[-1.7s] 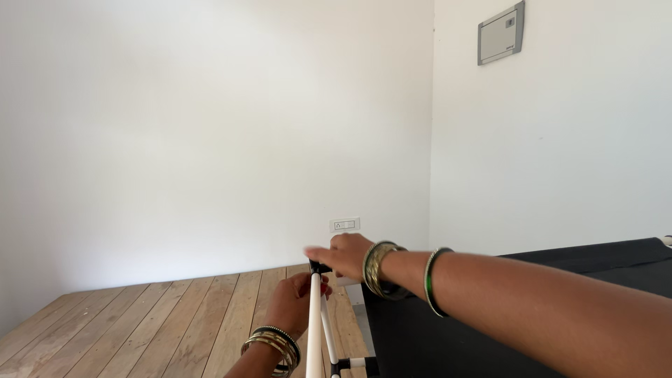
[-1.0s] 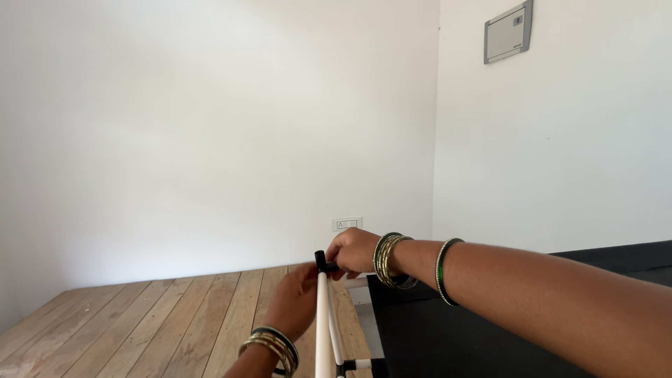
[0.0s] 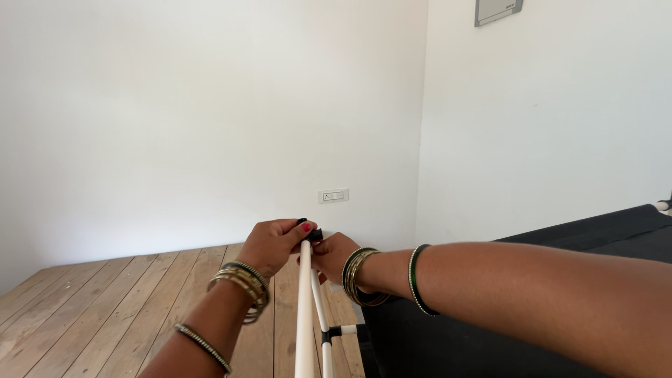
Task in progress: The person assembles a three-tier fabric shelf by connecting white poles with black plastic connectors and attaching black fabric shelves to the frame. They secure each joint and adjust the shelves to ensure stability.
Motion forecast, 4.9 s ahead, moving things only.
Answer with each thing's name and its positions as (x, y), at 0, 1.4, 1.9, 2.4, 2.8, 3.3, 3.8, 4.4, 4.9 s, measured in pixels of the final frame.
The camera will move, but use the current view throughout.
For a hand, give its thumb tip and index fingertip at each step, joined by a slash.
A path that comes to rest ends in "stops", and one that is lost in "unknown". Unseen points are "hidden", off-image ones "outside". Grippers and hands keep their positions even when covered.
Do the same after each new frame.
black fabric shelf rack: (452, 336) (557, 239) (472, 341) (521, 362) outside outside outside outside outside
black plastic corner connector: (310, 231) (285, 248) stops
left hand: (312, 225)/(317, 234) (315, 261)/(313, 244) (312, 282)/(320, 284) (298, 280)/(305, 302) (285, 291)/(296, 314) (268, 308)/(282, 331) outside/(249, 376) outside outside
right hand: (300, 254)/(298, 266) (307, 272)/(312, 284) (324, 294)/(341, 288) outside outside outside unknown

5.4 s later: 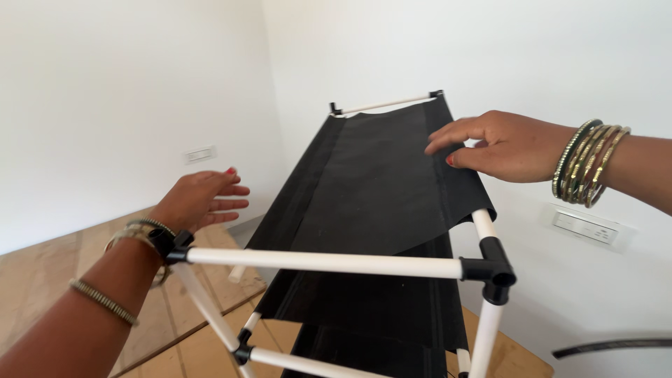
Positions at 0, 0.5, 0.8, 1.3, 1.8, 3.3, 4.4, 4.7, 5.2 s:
black fabric shelf rack: (368, 231) (366, 219) (366, 212) (372, 215) (370, 197) (250, 175) (238, 173) stops
left hand: (233, 170)/(238, 181) (304, 166)/(303, 189) (313, 161)/(314, 181) (319, 158)/(319, 174) (298, 146)/(292, 166) (214, 171)/(229, 189) (251, 180)/(264, 201) (279, 182)/(288, 203) (366, 151)/(358, 148)
right hand: (449, 163)/(434, 155) (441, 179)/(474, 175) (448, 178)/(470, 189) (456, 179)/(471, 185) (463, 157)/(473, 158) (332, 121)/(319, 124) (384, 131)/(376, 135) (414, 148)/(401, 145) (402, 190)/(380, 200)

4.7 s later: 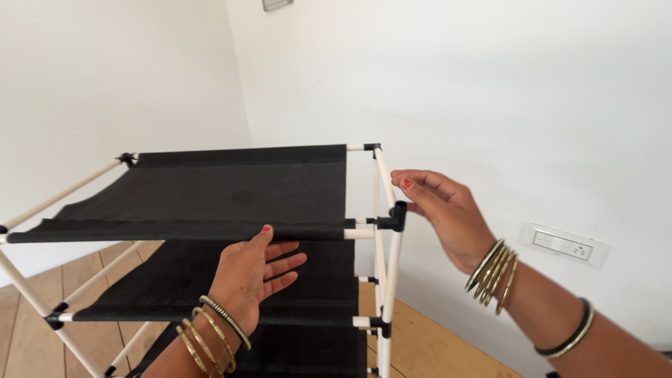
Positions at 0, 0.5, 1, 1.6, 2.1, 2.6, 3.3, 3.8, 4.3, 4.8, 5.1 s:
black plastic corner connector: (395, 218) (395, 218) (389, 216) (390, 206) (388, 221) (384, 209) (385, 219) (386, 225) (391, 232) (392, 215) (390, 211)
left hand: (266, 224)/(275, 245) (367, 193)/(355, 189) (396, 190)/(394, 203) (394, 219)/(381, 216) (387, 240)/(377, 223) (385, 239)/(378, 226) (395, 235)/(386, 218) (370, 235)/(397, 211) (371, 228)/(397, 213) (410, 232)/(370, 216) (408, 227)/(363, 242)
right hand: (408, 183)/(394, 179) (399, 226)/(376, 237) (384, 228)/(374, 246) (382, 229)/(370, 239) (377, 234)/(360, 233) (369, 241)/(366, 251) (369, 231)/(366, 245) (370, 240)/(361, 246) (389, 243)/(371, 253) (390, 243)/(371, 250) (379, 243)/(359, 241)

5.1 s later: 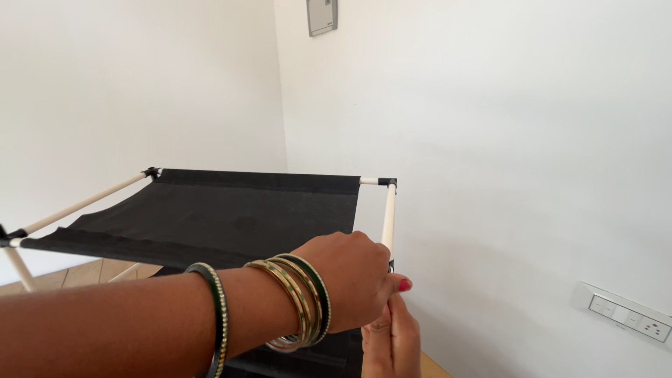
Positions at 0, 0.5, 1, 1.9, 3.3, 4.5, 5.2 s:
black plastic corner connector: (391, 267) (395, 266) (375, 263) (386, 262) (392, 263) (402, 258) (364, 244)
white pole: (390, 220) (390, 220) (390, 220) (394, 217) (395, 206) (393, 206) (391, 214)
left hand: (408, 291)/(354, 301) (402, 287)/(365, 296) (395, 275)/(350, 284) (394, 238)/(362, 273) (396, 240)/(372, 276) (412, 273)/(376, 264) (363, 251)/(375, 237)
right hand: (381, 299)/(360, 291) (360, 297)/(366, 276) (366, 291)/(362, 312) (414, 247)/(386, 263) (397, 224)/(390, 234) (393, 212)/(378, 225) (396, 218)/(383, 237)

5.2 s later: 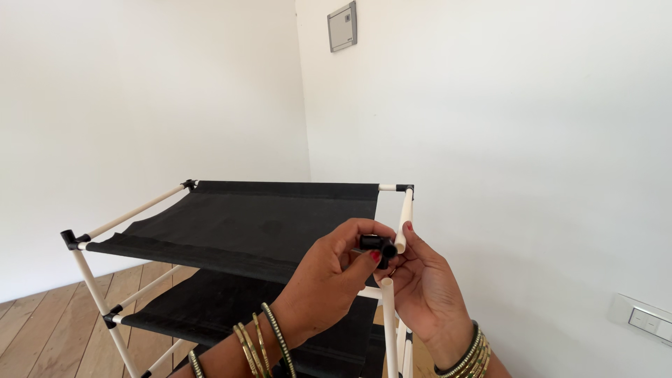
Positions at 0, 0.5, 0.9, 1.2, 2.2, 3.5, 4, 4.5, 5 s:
black plastic corner connector: (379, 248) (379, 267) (378, 268) (379, 267) (380, 268) (388, 265) (392, 258) stops
left hand: (378, 254)/(390, 241) (377, 270)/(392, 256) (376, 270)/(386, 263) (371, 273)/(385, 259) (391, 275)/(385, 259) (409, 278)/(388, 255) (409, 270)/(392, 253) (413, 269)/(391, 256) (401, 260)/(394, 249)
right hand: (411, 224)/(399, 242) (411, 229)/(394, 238) (410, 230)/(398, 239) (410, 229)/(393, 240) (409, 229)/(396, 239) (407, 233)/(400, 247) (407, 231)/(391, 252) (406, 232)/(395, 248) (411, 273)/(382, 291)

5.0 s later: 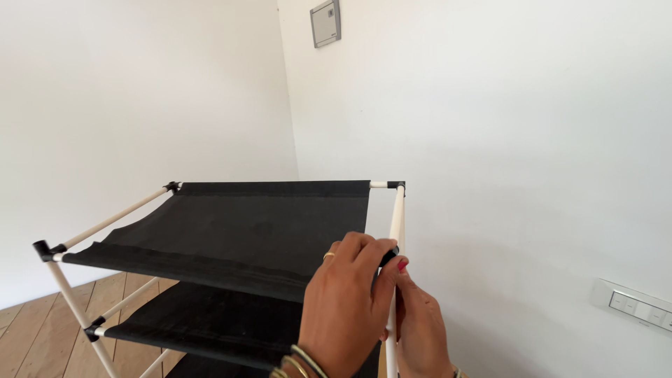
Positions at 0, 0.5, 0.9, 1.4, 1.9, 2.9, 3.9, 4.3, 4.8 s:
black plastic corner connector: (390, 256) (389, 249) (390, 253) (397, 262) (390, 263) (396, 250) (384, 265) (391, 267) (389, 272)
white pole: (397, 218) (397, 218) (397, 218) (397, 218) (397, 218) (396, 205) (394, 218) stops
left hand: (397, 259)/(388, 248) (391, 263)/(397, 252) (391, 267)/(398, 255) (385, 268)/(396, 255) (390, 266)/(393, 251) (398, 261)/(394, 242) (394, 283)/(394, 275) (401, 279)/(411, 289) (376, 294)/(385, 288)
right hand: (405, 270)/(376, 289) (410, 274)/(375, 272) (406, 273)/(372, 275) (408, 277)/(378, 274) (418, 255)/(394, 263) (391, 211)/(395, 221) (398, 228)/(382, 249) (401, 233)/(396, 246) (399, 231)/(389, 248)

